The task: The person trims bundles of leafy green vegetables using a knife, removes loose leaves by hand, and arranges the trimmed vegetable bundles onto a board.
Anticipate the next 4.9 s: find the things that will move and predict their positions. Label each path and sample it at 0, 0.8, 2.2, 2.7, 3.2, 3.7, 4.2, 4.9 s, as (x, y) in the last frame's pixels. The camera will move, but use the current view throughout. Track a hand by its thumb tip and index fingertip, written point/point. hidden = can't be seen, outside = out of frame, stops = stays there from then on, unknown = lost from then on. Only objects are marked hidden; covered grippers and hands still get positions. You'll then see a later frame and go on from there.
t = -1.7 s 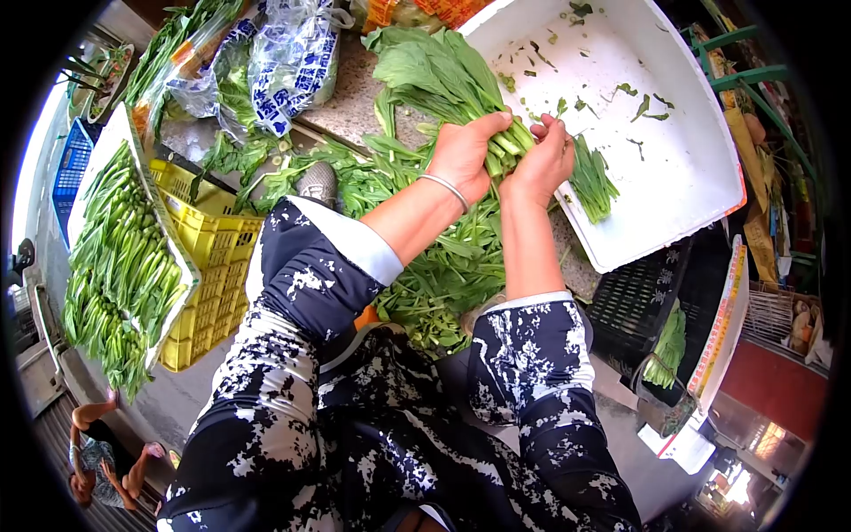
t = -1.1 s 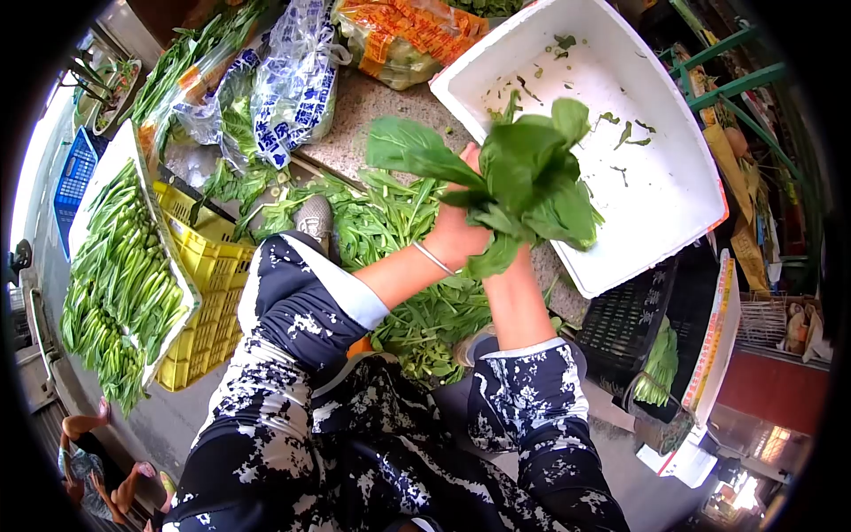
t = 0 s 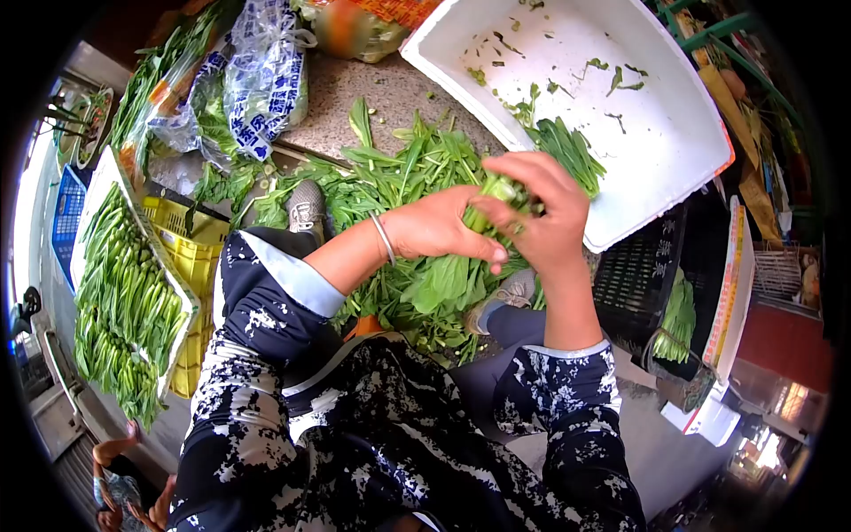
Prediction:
bundle of thick-stemmed leafy greens: (481, 226) (468, 171) (458, 212) (455, 209) (454, 202) (448, 168) (466, 173) (467, 163)
small knife with orange handle: hidden (508, 189) (539, 198) (514, 200) (528, 205) (481, 193) hidden hidden
left hand: (506, 261)/(503, 254) (484, 201)/(488, 162) (455, 246)/(479, 211) (458, 250)/(478, 212) (450, 224)/(465, 184) (445, 190)/(445, 149) (441, 202)/(443, 169) (446, 199)/(446, 163)
right hand: (477, 199)/(501, 174) (506, 202)/(515, 157) (517, 188)/(517, 157) (497, 208)/(490, 175) (505, 191)/(505, 161) (477, 211)/(481, 166) (502, 202)/(501, 163) (516, 172)/(514, 146)

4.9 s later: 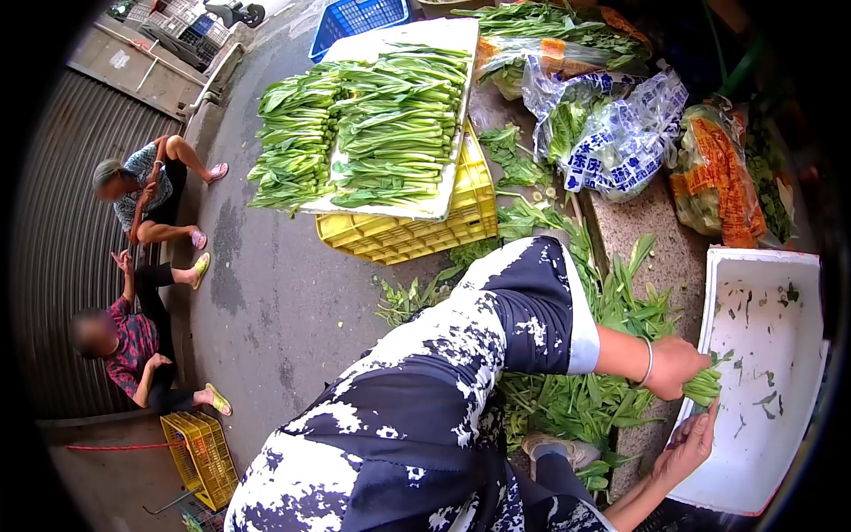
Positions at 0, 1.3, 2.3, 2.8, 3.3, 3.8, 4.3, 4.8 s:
bundle of thick-stemmed leafy greens: (699, 384) (484, 68) (421, 60) hidden hidden hidden hidden hidden
left hand: (673, 389)/(691, 370) (518, 88)/(542, 62) (416, 80)/(438, 44) (677, 360)/(710, 345) (636, 390)/(647, 381) (631, 378)/(639, 364) (625, 377)/(650, 368) (623, 385)/(645, 379)
right hand: (707, 415)/(716, 397) (677, 405)/(689, 397) (615, 412)/(623, 409) (699, 425)/(702, 422) (702, 440)/(697, 434) (698, 437)/(698, 432) (696, 423)/(691, 440) (692, 427)/(693, 439)

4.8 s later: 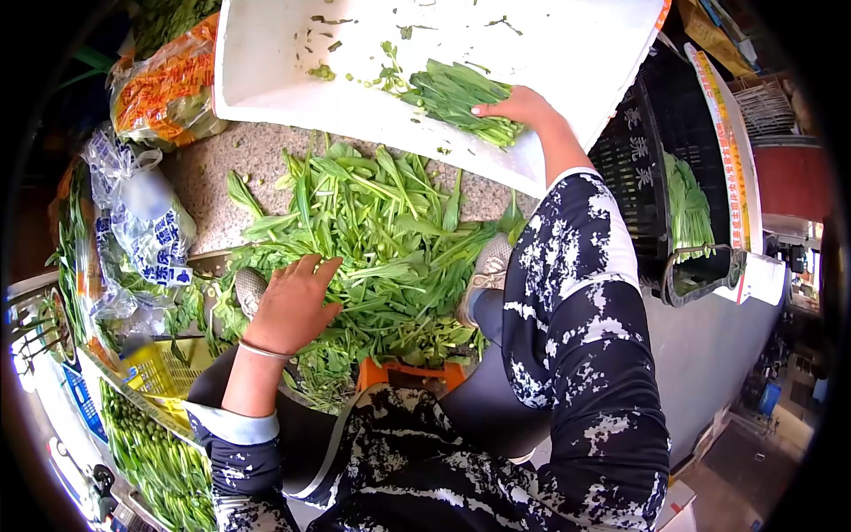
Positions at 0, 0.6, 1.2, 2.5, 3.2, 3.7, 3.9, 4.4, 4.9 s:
small knife with orange handle: hidden hidden hidden hidden (290, 190) (289, 224) (301, 176) (322, 147) (287, 195)
bundle of slender leafy greens: (465, 101) (463, 105) (454, 104) (104, 270) (147, 311) (181, 291) (183, 287) (170, 284) (158, 302)
left hand: (333, 306)/(334, 260) (333, 309)/(334, 262) (329, 312)/(330, 264) (132, 272)/(198, 161) (119, 298)/(180, 208) (169, 238)/(237, 177) (165, 249)/(216, 194) (163, 285)/(187, 212) (167, 282)/(198, 207)
right hand: (475, 115)/(505, 103) (476, 121)/(500, 114) (480, 109)/(496, 102) (230, 260)/(231, 150) (204, 233)/(229, 187) (239, 312)/(265, 219) (244, 239)/(274, 182) (272, 170)/(297, 137) (233, 228)/(266, 206)

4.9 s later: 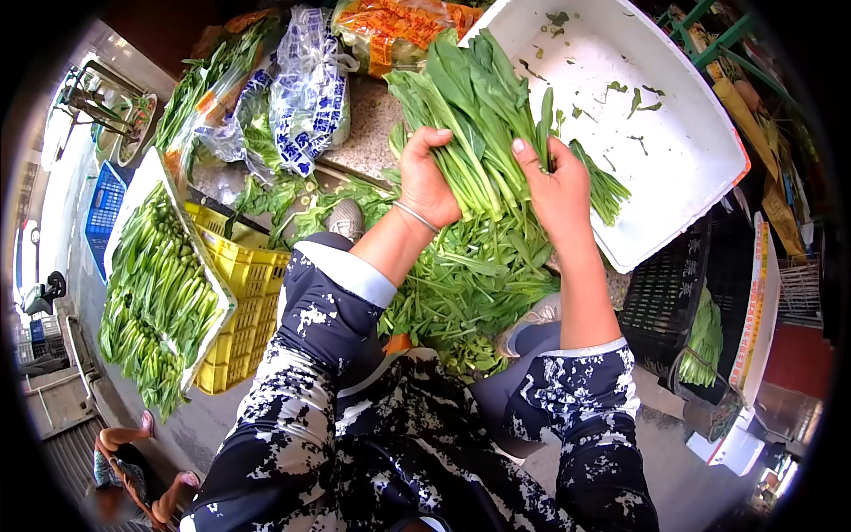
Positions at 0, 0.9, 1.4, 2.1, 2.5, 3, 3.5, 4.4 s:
small knife with orange handle: (551, 153) (530, 223) (536, 162) (567, 156) (570, 160) (554, 177) (550, 169) (538, 182)
bundle of slender leafy greens: (472, 130) (464, 134) (461, 127) (473, 132) (467, 131) (460, 130) (452, 122) (454, 126)
left hand: (443, 131)/(488, 117) (434, 126)/(489, 120) (444, 125)/(500, 112) (443, 125)/(487, 118) (440, 123)/(488, 118) (447, 127)/(489, 120) (472, 131)/(499, 121) (476, 139)/(495, 129)
right hand: (516, 143)/(522, 150) (509, 147)/(497, 176) (486, 174)/(511, 157) (531, 151)/(532, 157) (524, 153)/(537, 154) (515, 178)/(522, 165) (507, 169)/(515, 158) (506, 178)/(515, 169)

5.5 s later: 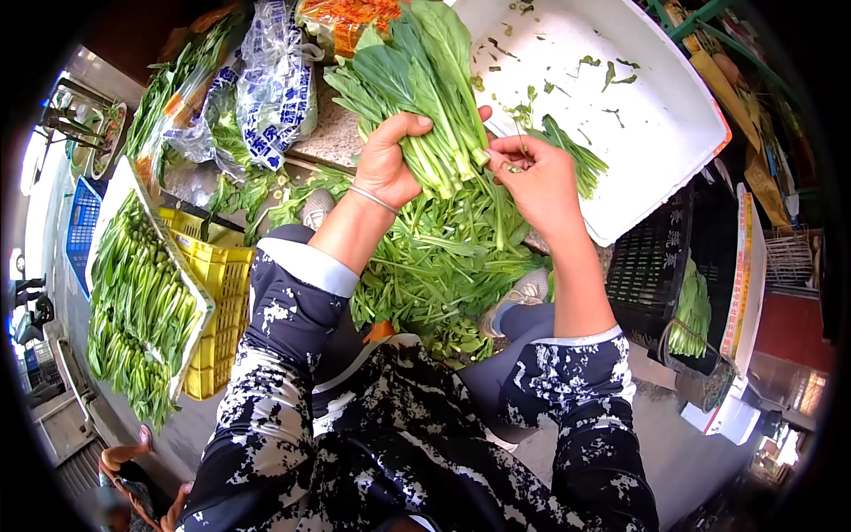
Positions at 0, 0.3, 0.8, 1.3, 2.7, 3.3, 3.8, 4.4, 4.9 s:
small knife with orange handle: (524, 149) (529, 142) (508, 190) (519, 154) (509, 141) (515, 144) (512, 189) (506, 153) (566, 132)
bundle of slender leafy greens: (423, 104) (404, 107) (398, 106) (404, 106) (435, 125) (437, 123) (402, 116) (435, 118) (424, 122)
left hand: (428, 120)/(469, 94) (420, 120)/(453, 92) (415, 113)/(440, 89) (425, 124)/(454, 104) (433, 150)/(459, 141) (444, 144)/(457, 142) (418, 113)/(432, 106) (435, 147)/(471, 124) (430, 141)/(467, 112)
right hand: (487, 157)/(490, 151) (482, 147)/(486, 142) (505, 142)/(500, 145) (468, 152)/(480, 136) (466, 150)/(481, 155) (469, 148)/(479, 147) (474, 178)/(488, 170) (466, 178)/(484, 166) (527, 125)/(521, 126)

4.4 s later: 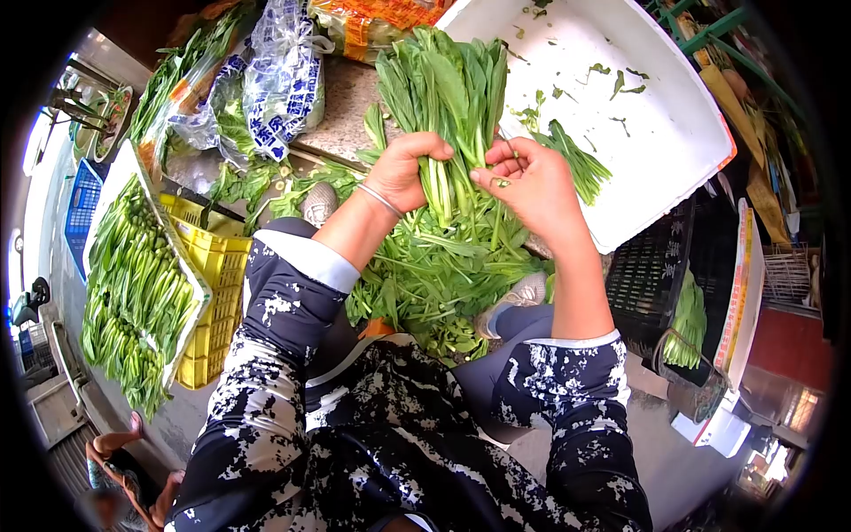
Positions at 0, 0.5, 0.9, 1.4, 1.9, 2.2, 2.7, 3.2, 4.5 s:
small knife with orange handle: (515, 156) (577, 139) (574, 139) (523, 156) (530, 138) (528, 138) (516, 139) (511, 144) (519, 141)
left hand: (445, 146)/(481, 124) (440, 140)/(478, 113) (442, 131)/(477, 109) (441, 141)/(462, 130) (449, 145)/(472, 138) (455, 139)/(475, 137) (455, 132)/(469, 132) (456, 139)/(466, 128) (458, 138)/(474, 129)
right hand: (474, 178)/(492, 167) (538, 130)/(531, 130) (538, 126)/(532, 125) (476, 146)/(484, 141) (492, 143)/(495, 146) (497, 143)/(493, 149) (474, 145)/(479, 144) (475, 153)/(475, 147) (483, 146)/(482, 152)

